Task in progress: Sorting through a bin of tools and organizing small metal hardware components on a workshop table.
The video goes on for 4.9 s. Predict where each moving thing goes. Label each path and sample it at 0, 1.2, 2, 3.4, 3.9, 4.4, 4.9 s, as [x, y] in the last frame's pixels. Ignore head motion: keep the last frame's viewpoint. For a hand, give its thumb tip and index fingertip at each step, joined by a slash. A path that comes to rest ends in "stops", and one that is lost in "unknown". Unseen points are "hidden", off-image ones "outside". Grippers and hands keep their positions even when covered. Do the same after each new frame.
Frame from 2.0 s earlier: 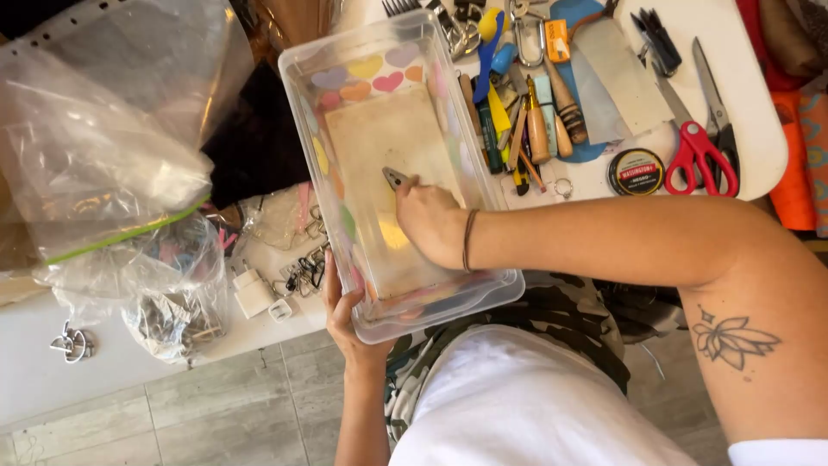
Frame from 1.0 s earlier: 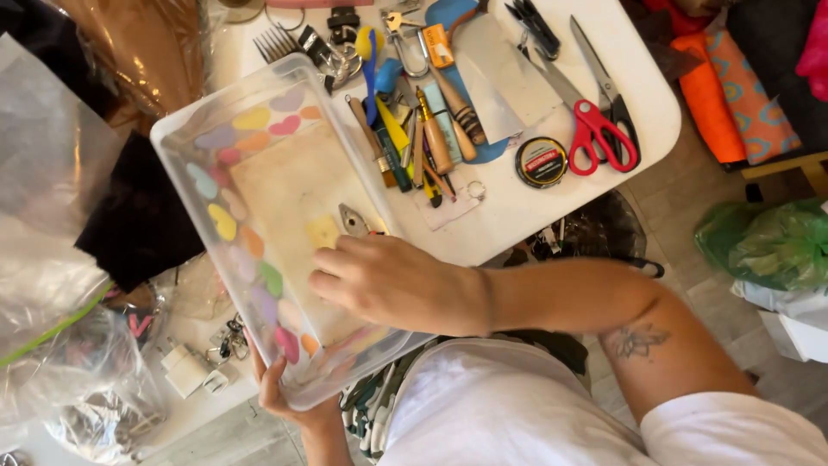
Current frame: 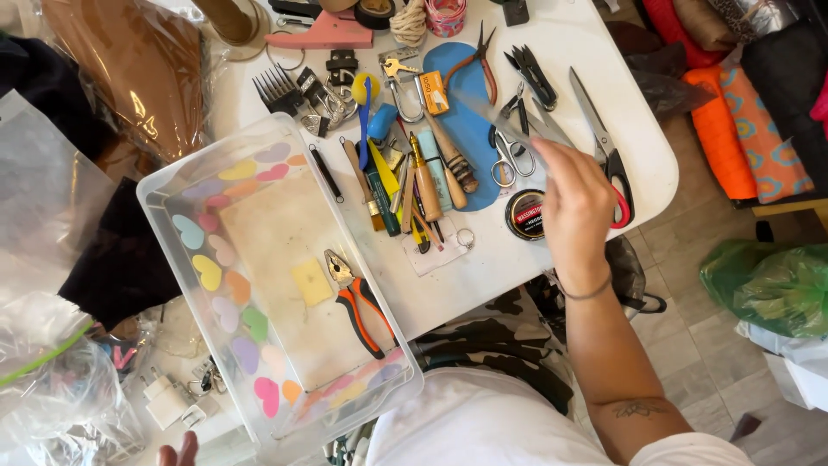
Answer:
beige rectangular card: [505, 127] [247, 378] [224, 332] [247, 287] [237, 276] [226, 265] [216, 253]
blue rounded template: [466, 123] [460, 119] [302, 334] [335, 339] [350, 323] [326, 302] [311, 342]
brown cardboard strip: hidden hidden [404, 175] [458, 135] [431, 175] [270, 342] [237, 371]
left hand: [252, 424]/[236, 400] [278, 389]/[193, 371] [270, 373]/[256, 329] [318, 360]/[292, 312] [335, 341]/[304, 294] [307, 342]/[275, 305] [266, 367]/[222, 325]
right hand: [554, 164]/[531, 144] [460, 128]/[488, 95] [327, 347]/[303, 308] [471, 158]/[467, 147] [443, 237]/[443, 221] [350, 384]/[331, 346] [425, 267]/[463, 232]

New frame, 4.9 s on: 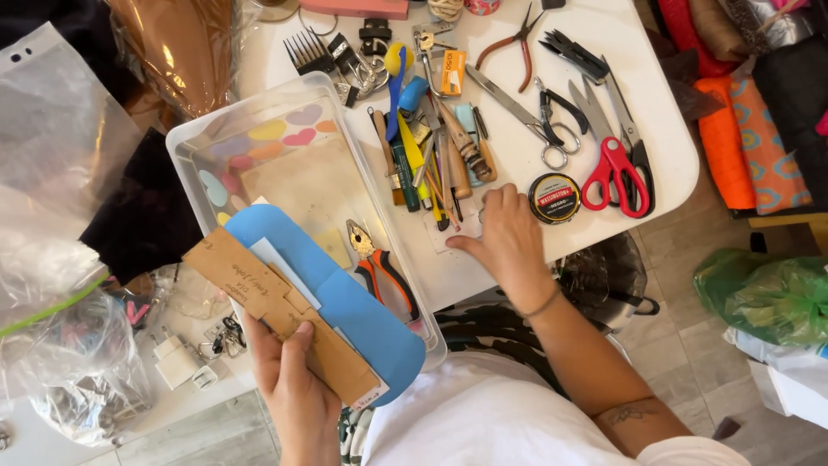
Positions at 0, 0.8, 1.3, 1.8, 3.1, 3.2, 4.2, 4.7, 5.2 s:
orange and black pliers: [376, 264] [376, 264] [376, 264] [376, 264] [376, 264] [376, 264] [360, 276] [295, 265] [296, 259]
blue rounded template: [343, 304] [368, 303] [387, 295] [369, 311] [336, 213] [334, 159] [363, 229] [350, 242] [380, 263]
brown cardboard strip: [285, 317] [311, 322] [332, 356] [280, 350] [264, 256] [301, 215] [306, 218] [302, 267] [314, 240]
small white paper: [453, 233] [466, 263] [365, 317] [326, 330] [305, 236] [324, 194] [323, 231] [323, 244] [342, 237]
left hand: [299, 324]/[254, 280] [326, 334]/[268, 273] [317, 332]/[345, 288] [310, 333]/[251, 291] [307, 311]/[254, 267] [329, 301]/[327, 259] [363, 339]/[387, 278] [337, 287]/[322, 280] [359, 303]/[335, 258]
right hand: [448, 245]/[489, 212] [474, 293]/[458, 287] [389, 363]/[385, 359] [469, 192]/[428, 167] [321, 248]/[301, 162] [340, 205]/[310, 170] [353, 212]/[346, 211] [327, 228]/[319, 219] [364, 220]/[368, 235]

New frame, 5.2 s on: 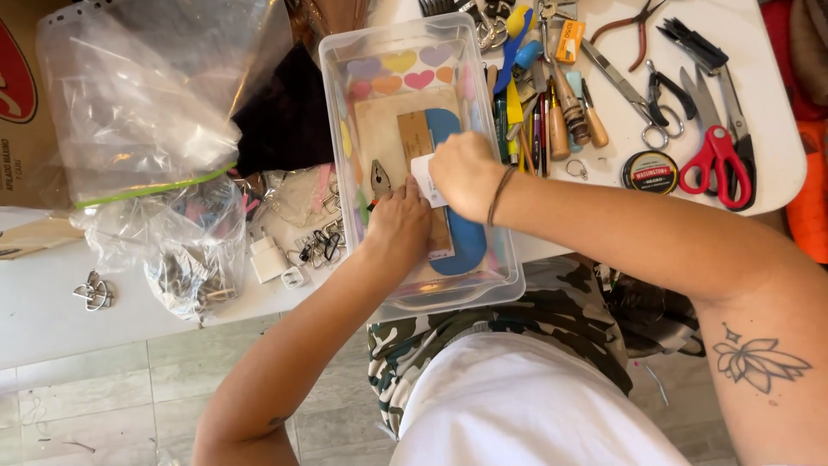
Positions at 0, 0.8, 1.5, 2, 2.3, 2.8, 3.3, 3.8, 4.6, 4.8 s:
orange and black pliers: [383, 194] [379, 211] [382, 207] [385, 210] [383, 214] stops
blue rounded template: [459, 214] [414, 193] [440, 174] stops
brown cardboard strip: [422, 162] [455, 240] [448, 163] stops
small white paper: [431, 180] [446, 204] [454, 188] stops
tapered grooved wooden tool: [571, 107] [571, 107] [571, 107] [571, 107] [569, 106] [653, 61] [589, 124] stops
silver scissors: [634, 97] [634, 97] [634, 97] [634, 97] [634, 97] [634, 97] [634, 97] [620, 85] [594, 119] [577, 201]
left hand: [432, 247]/[418, 201] [480, 263]/[456, 246] [431, 254]/[412, 239] [442, 247]/[418, 229] [438, 248]/[412, 237] [442, 251]/[409, 271] [445, 252]/[408, 235] [366, 196]/[349, 169] [578, 188]/[535, 128] [595, 195]/[586, 168]
right hand: [454, 168]/[455, 183] [415, 161]/[408, 141] [464, 245]/[489, 229] [493, 237]/[485, 224] [568, 121]/[599, 92] [642, 90]/[660, 77] [613, 120]/[624, 89] [619, 97]/[636, 84] [586, 138]/[610, 109] [674, 104]/[672, 107]

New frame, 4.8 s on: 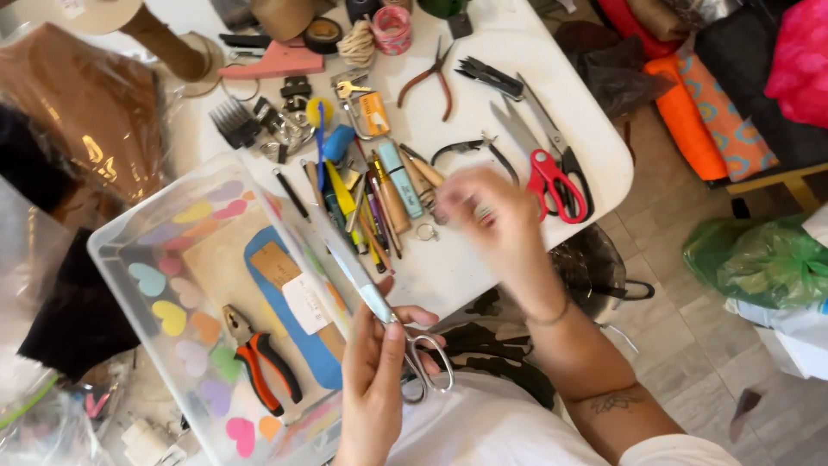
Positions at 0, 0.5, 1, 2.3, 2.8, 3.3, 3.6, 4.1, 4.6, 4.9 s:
clear plastic bin with hearts: [235, 317] [235, 317] [235, 317] [235, 317] [242, 319] [251, 309] stops
silver scissors: [389, 324] [476, 299] [468, 306] [282, 345] [296, 393] [247, 319] stops
red-handled and black-handled scissors: [547, 170] [563, 166] [606, 204] [282, 349] [266, 343] [273, 358] [271, 367] [270, 369] [268, 375] [287, 353]
left hand: [392, 327]/[391, 281] [486, 307]/[492, 280] [476, 332]/[475, 290] outside [194, 456]/[131, 443] [217, 442]/[161, 415] [218, 442]/[164, 415] [215, 442]/[163, 412] stops
right hand: [441, 201]/[442, 203] [551, 170]/[578, 157] [576, 200]/[603, 170] [266, 387]/[279, 313] [252, 369]/[263, 338] [267, 397]/[270, 342] [268, 403]/[270, 349] [280, 407]/[271, 358] [262, 406]/[234, 352] [299, 379]/[291, 342]

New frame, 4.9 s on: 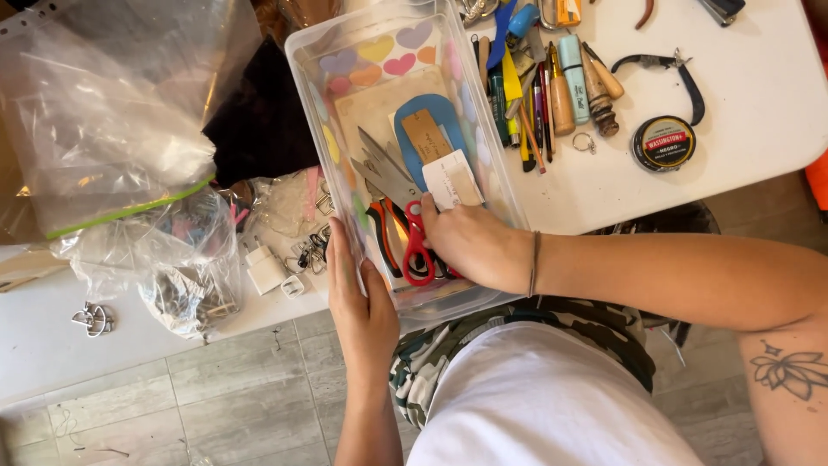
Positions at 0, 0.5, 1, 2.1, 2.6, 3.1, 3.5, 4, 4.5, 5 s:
clear plastic bin with hearts: [408, 158] [410, 155] [410, 165] [395, 170] [401, 181] [406, 180] [401, 177] stops
tapered grooved wooden tool: [598, 97] [598, 97] [598, 97] [556, 90] [467, 108] [391, 123] stops
wooden awl with brass tip: [560, 96] [560, 96] [560, 96] [547, 84] [448, 98] [363, 110] [380, 107] stops
left hand: [363, 265]/[331, 218] [370, 261]/[334, 217] [365, 275]/[338, 226] [356, 275]/[324, 233] [351, 281]/[322, 238] [353, 282]/[325, 238] [354, 281]/[324, 238] [361, 280]/[326, 239] [360, 283]/[328, 239] [357, 287]/[328, 239]
right hand: [434, 244]/[429, 210] [424, 248]/[388, 205] [572, 143]/[568, 130] [561, 91]/[571, 108] [396, 104]/[406, 119] [383, 115]/[371, 120] [379, 105]/[381, 105] [546, 106]/[558, 98] [506, 123]/[529, 101] [500, 108]/[491, 102]

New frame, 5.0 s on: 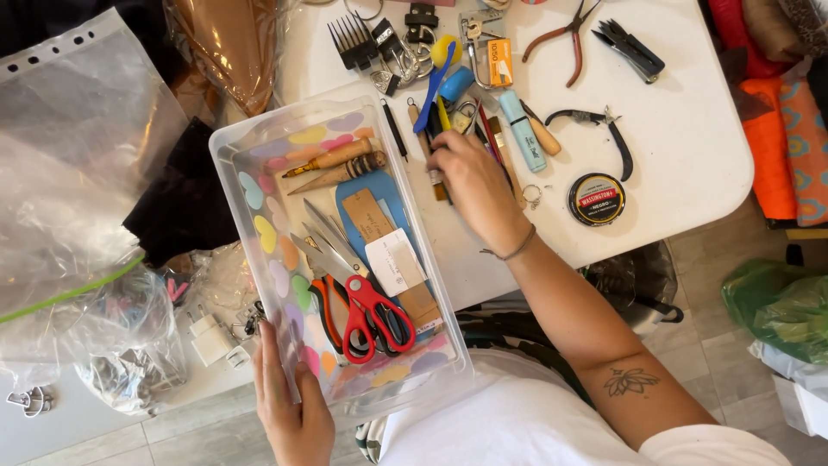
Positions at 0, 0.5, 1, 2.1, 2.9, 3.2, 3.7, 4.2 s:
flat wooden paintbrush: [427, 151] [428, 146] [438, 108] [339, 167] stops
flat pale-handled paintbrush: hidden hidden hidden hidden [495, 131] [497, 133] [430, 233] [340, 166]
left hand: [297, 367]/[262, 326] [296, 366]/[261, 329] [293, 369]/[263, 327] [293, 371]/[260, 333] [296, 370]/[261, 331] [301, 352]/[257, 310] [411, 258]/[413, 245] [313, 180]/[323, 177]
right hand: [438, 172]/[429, 166] [446, 160]/[441, 166] [428, 99]/[434, 102] [490, 153]/[495, 150] [522, 162]/[513, 159] [494, 161]/[514, 154] [410, 271]/[416, 272] [552, 149]/[557, 134]

